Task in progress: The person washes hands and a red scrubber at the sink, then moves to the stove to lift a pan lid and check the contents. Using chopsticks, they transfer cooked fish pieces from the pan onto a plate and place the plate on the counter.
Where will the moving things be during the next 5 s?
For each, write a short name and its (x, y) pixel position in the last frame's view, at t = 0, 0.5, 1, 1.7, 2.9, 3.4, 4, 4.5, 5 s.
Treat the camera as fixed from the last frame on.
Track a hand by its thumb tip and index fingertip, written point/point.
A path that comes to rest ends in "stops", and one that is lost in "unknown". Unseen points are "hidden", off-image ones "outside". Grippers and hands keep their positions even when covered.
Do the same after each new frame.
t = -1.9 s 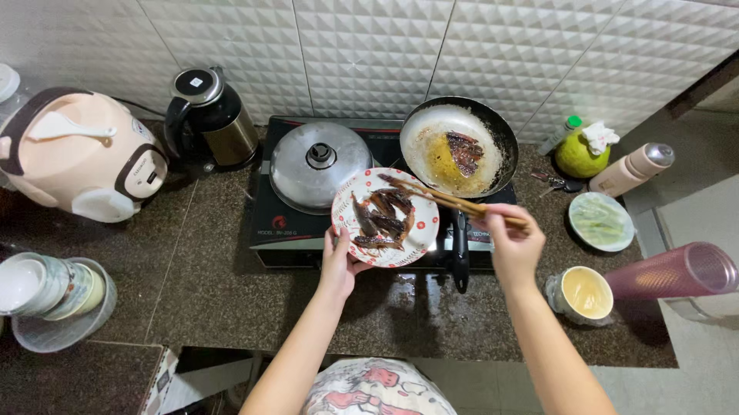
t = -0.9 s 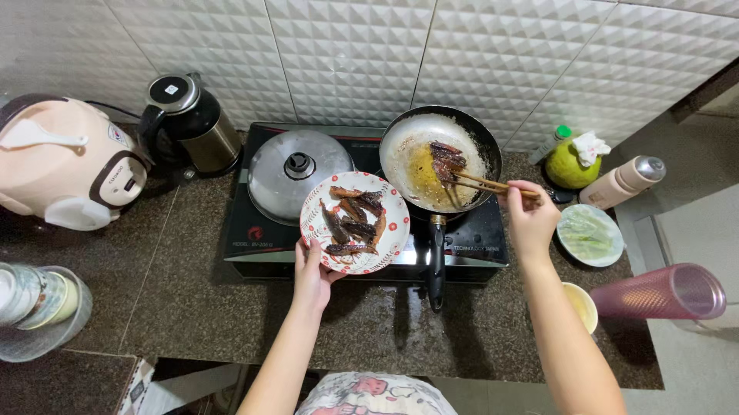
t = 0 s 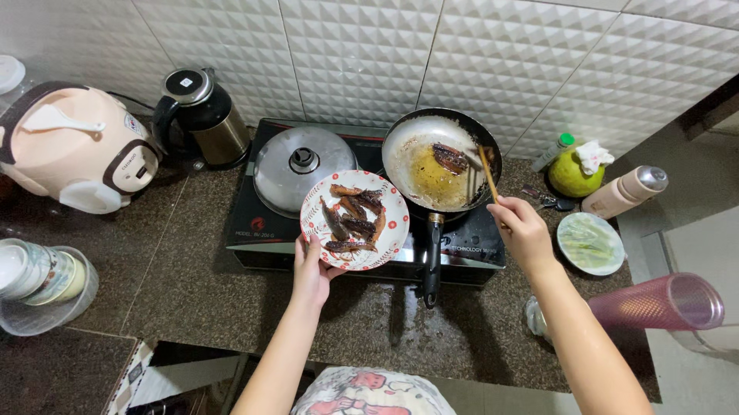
pair of wooden chopsticks: (492, 184) (490, 189) (491, 187) (500, 208) (488, 165) (486, 172) (482, 175) (472, 178) (429, 217)
dark fried fish piece: (485, 154) (479, 155) (478, 152) (363, 204) (356, 202) (355, 205) (358, 205) (358, 202) hidden
dark fried fish piece: (449, 161) (449, 161) (449, 161) (449, 161) (473, 134) (482, 140) (477, 145) (437, 141) (348, 211)
right hand: (496, 216)/(491, 207) (494, 220)/(490, 210) (498, 216)/(496, 207) (510, 214)/(505, 208) (495, 193)/(491, 185) (500, 215)/(485, 203) (499, 217)/(483, 205) (486, 210)/(483, 203) (455, 220)/(447, 215)

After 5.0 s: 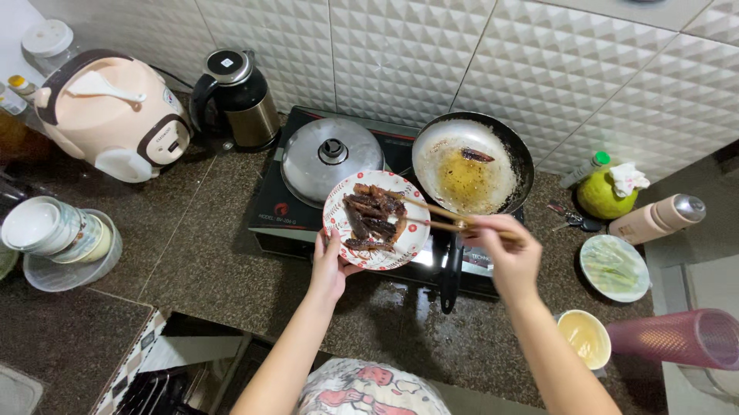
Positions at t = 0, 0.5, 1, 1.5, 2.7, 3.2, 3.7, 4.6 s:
white plate with red flower pattern: (376, 220) (363, 223) (365, 223) (371, 225) (370, 226) (361, 226) (257, 244) (214, 261)
pair of wooden chopsticks: (457, 221) (525, 172) (518, 159) (525, 177) (521, 186) (496, 200) (338, 235) (265, 190)
dark fried fish piece: (372, 207) (354, 210) (356, 209) (362, 211) (361, 212) (351, 212) hidden hidden
dark fried fish piece: (477, 156) (475, 155) (507, 124) (498, 166) (515, 156) (430, 160) (256, 236) (220, 253)
left hand: (333, 230)/(337, 224) (320, 236)/(323, 231) (323, 235)/(328, 230) (327, 237)/(330, 230) (326, 237)/(332, 233) (316, 238)/(322, 232) (208, 275)/(221, 262) (185, 286)/(192, 280)
right hand: (484, 228)/(477, 222) (550, 177)/(549, 170) (523, 192)/(520, 185) (530, 194)/(525, 187) (521, 215)/(518, 207) (521, 214)/(521, 207) (377, 231)/(370, 228) (278, 249)/(268, 221)

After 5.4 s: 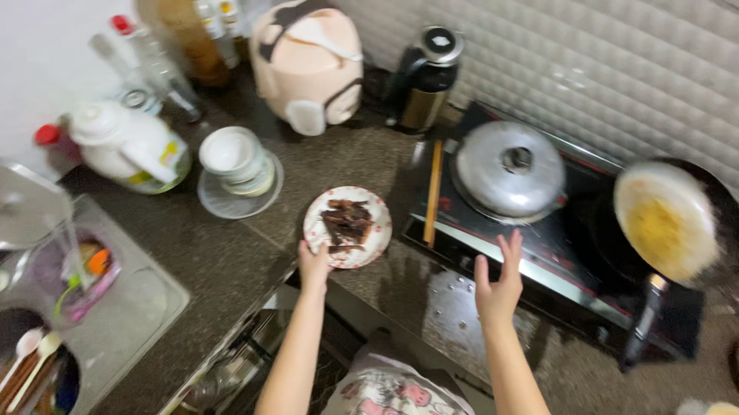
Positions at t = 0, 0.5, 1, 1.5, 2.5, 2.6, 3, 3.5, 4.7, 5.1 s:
black-handled frying pan: (677, 222) (677, 222) (687, 217) (566, 179) (354, 138) (352, 138) (352, 144) (358, 152) (279, 190) (250, 210)
small white bowl: (227, 151) (227, 151) (227, 151) (227, 151) (227, 151) (227, 151) (243, 147) (243, 145) (224, 247) (236, 246)
left hand: (326, 242)/(316, 236) (375, 253)/(354, 236) (352, 309)/(334, 296) (296, 300)/(283, 288) (247, 169)/(252, 160) (249, 169)/(254, 165) (256, 165)/(259, 165) (243, 149)/(243, 149) (203, 284)/(198, 272) (123, 361)/(95, 360)
right hand: (480, 258)/(500, 236) (641, 307)/(638, 307) (607, 297)/(606, 315) (529, 289)/(527, 302) (325, 252)/(327, 267) (322, 252)/(325, 265) (321, 256)/(324, 269) (326, 265)/(328, 279) (309, 328)/(318, 334) (299, 332)/(312, 336)

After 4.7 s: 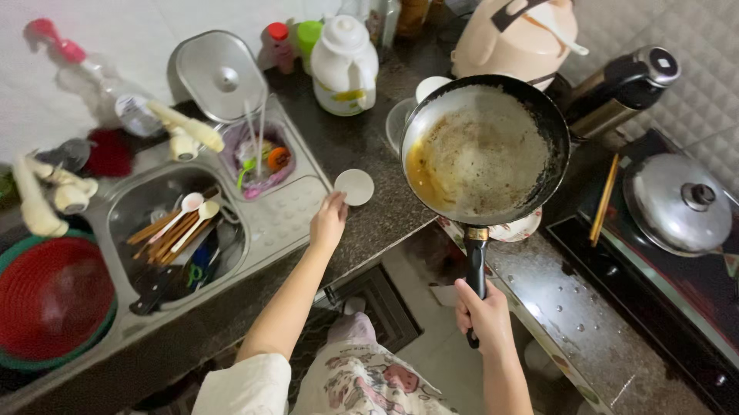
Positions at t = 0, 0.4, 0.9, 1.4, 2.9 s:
black-handled frying pan: (485, 150) (439, 158) (400, 160) (380, 156) (324, 200)
left hand: (342, 209)/(343, 196) (271, 242)/(257, 231) (225, 284)/(209, 278) (216, 287)/(203, 282) (203, 308)/(189, 303)
right hand: (459, 282)/(462, 291) (438, 282)/(445, 291) (416, 274)/(431, 285) (409, 269)/(429, 274) (409, 266)/(425, 260)

